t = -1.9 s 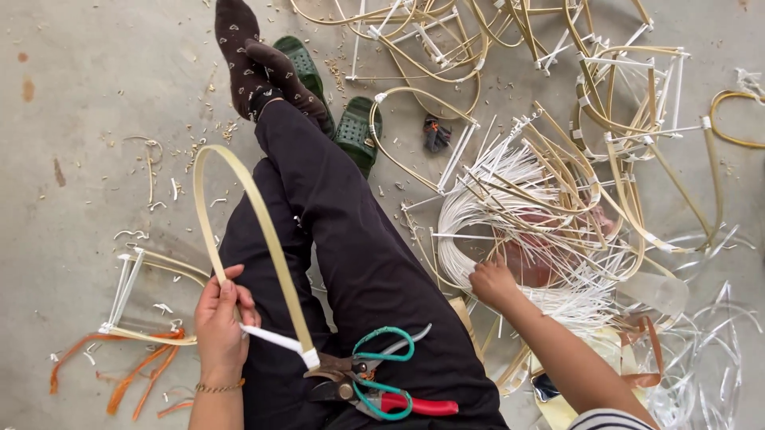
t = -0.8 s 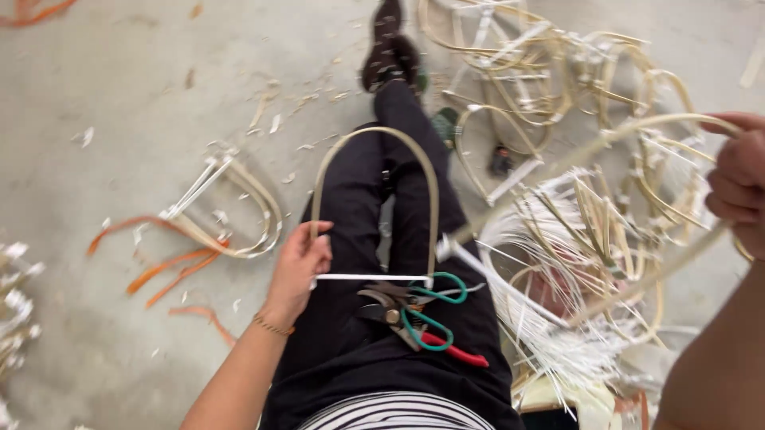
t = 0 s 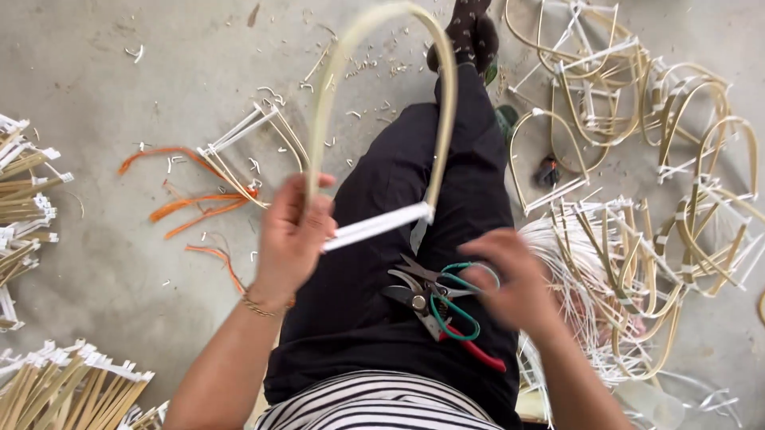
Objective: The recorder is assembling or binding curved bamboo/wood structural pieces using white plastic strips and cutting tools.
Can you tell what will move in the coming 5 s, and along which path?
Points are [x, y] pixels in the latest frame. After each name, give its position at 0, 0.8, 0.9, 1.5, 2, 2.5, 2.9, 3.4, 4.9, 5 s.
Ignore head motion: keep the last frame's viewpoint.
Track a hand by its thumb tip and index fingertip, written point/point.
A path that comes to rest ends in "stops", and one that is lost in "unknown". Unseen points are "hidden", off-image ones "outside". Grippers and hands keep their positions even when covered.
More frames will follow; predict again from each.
U-shaped bamboo frame with white crossbar: [377, 131] [452, 180] [442, 203] [437, 230] stops
U-shaped bamboo frame with white crossbar: [380, 129] [459, 188] [448, 210] [438, 227] stops
left hand: [335, 204]/[338, 188] [370, 201]/[387, 197] [374, 210]/[392, 210] [381, 244]/[382, 215] [383, 242]/[384, 209] [383, 244]/[382, 212] [383, 244]/[382, 213] [383, 245]/[383, 213] [382, 257]/[374, 224] [381, 257]/[374, 225]
right hand: [469, 273]/[476, 238] [515, 284]/[545, 257] [533, 254]/[548, 234] [491, 285]/[499, 249] [494, 274]/[498, 241] [494, 273]/[498, 239] [492, 273]/[497, 240] [495, 274]/[500, 241] [484, 246]/[497, 220] [483, 247]/[497, 220]

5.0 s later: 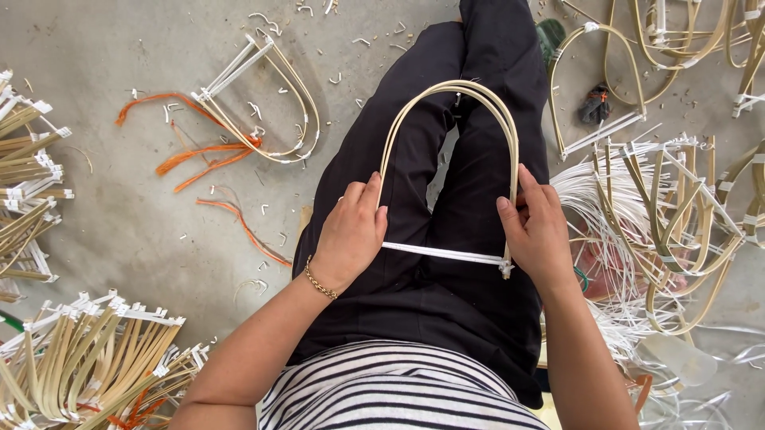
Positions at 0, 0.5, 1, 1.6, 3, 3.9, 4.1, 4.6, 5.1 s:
U-shaped bamboo frame with white crossbar: [449, 176] [449, 171] [447, 173] [450, 171] [481, 116] [463, 138] [466, 138] [462, 133] [456, 145]
U-shaped bamboo frame with white crossbar: [452, 172] [451, 169] [448, 171] [452, 169] [485, 106] [466, 129] [469, 129] [465, 124] [459, 138]
left hand: [385, 212]/[377, 176] [386, 210]/[376, 174] [383, 211]/[373, 176] [382, 207]/[375, 174] [403, 108]/[404, 85] [397, 122]/[392, 88] [394, 124]/[397, 90] [392, 148]/[384, 101] [395, 143]/[396, 110]
right hand: [502, 199]/[520, 167] [507, 193]/[519, 163] [504, 197]/[517, 163] [507, 198]/[524, 170] [521, 156]/[536, 139] [501, 157]/[530, 124] [499, 174]/[531, 114] [579, 175]/[541, 145] [566, 166]/[517, 151]

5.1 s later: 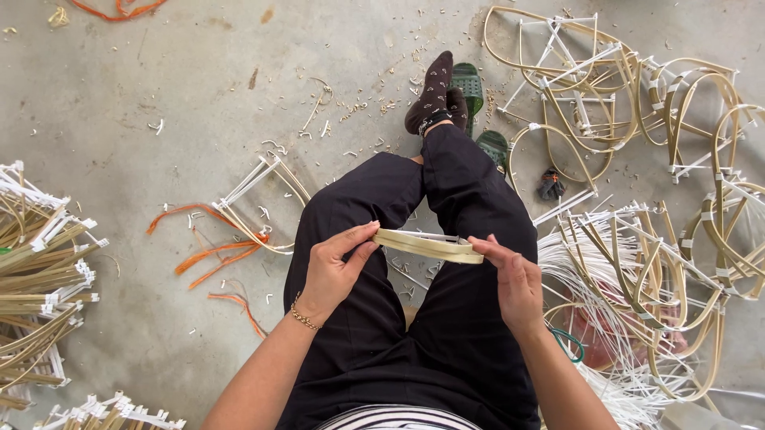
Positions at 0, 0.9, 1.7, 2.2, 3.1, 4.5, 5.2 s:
U-shaped bamboo frame with white crossbar: [427, 246] [433, 240] [459, 235] [462, 233] [465, 233] [448, 243] [448, 245]
U-shaped bamboo frame with white crossbar: [428, 240] [434, 233] [460, 228] [462, 225] [465, 226] [449, 237] [449, 239]
white plastic strip: hidden hidden hidden hidden hidden [653, 231] [483, 310]
left hand: [378, 248]/[377, 224] [392, 238]/[393, 206] [437, 241]/[437, 220] [436, 246]/[435, 223] [443, 247]/[445, 223] [442, 248]/[438, 220] [442, 255]/[445, 225]
right hand: [516, 255]/[479, 246] [459, 244]/[465, 221] [592, 266]/[590, 261] [540, 273]/[544, 272] [543, 280]/[556, 278] [681, 263]/[662, 263] [445, 254]/[452, 257]

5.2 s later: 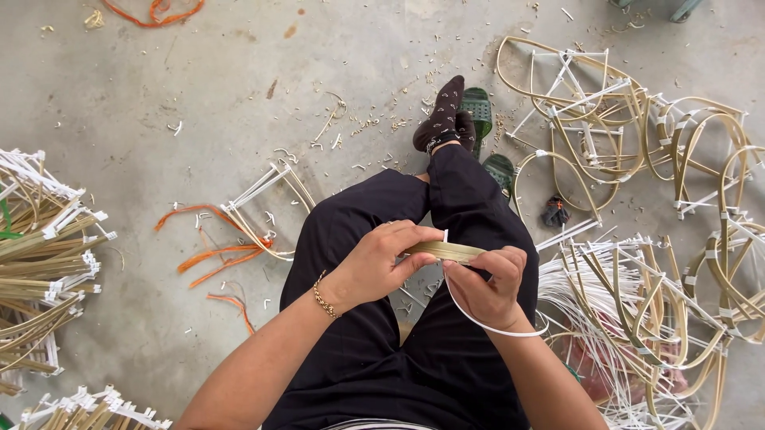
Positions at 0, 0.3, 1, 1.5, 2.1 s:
U-shaped bamboo frame with white crossbar: [442, 253] [440, 251] [442, 258] [436, 255] [432, 268]
U-shaped bamboo frame with white crossbar: [443, 247] [441, 245] [443, 252] [438, 249] [434, 262]
white plastic strip: [476, 320] [473, 316] [464, 167] [477, 229] [506, 266]
left hand: [435, 262]/[440, 233] [435, 259]/[439, 236] [435, 266]/[441, 244] [437, 259]/[441, 243] [441, 285]/[447, 265]
right hand: [441, 263]/[447, 266] [437, 267]/[442, 267] [438, 220]/[447, 231] [470, 247]/[473, 246] [469, 248]/[468, 257]

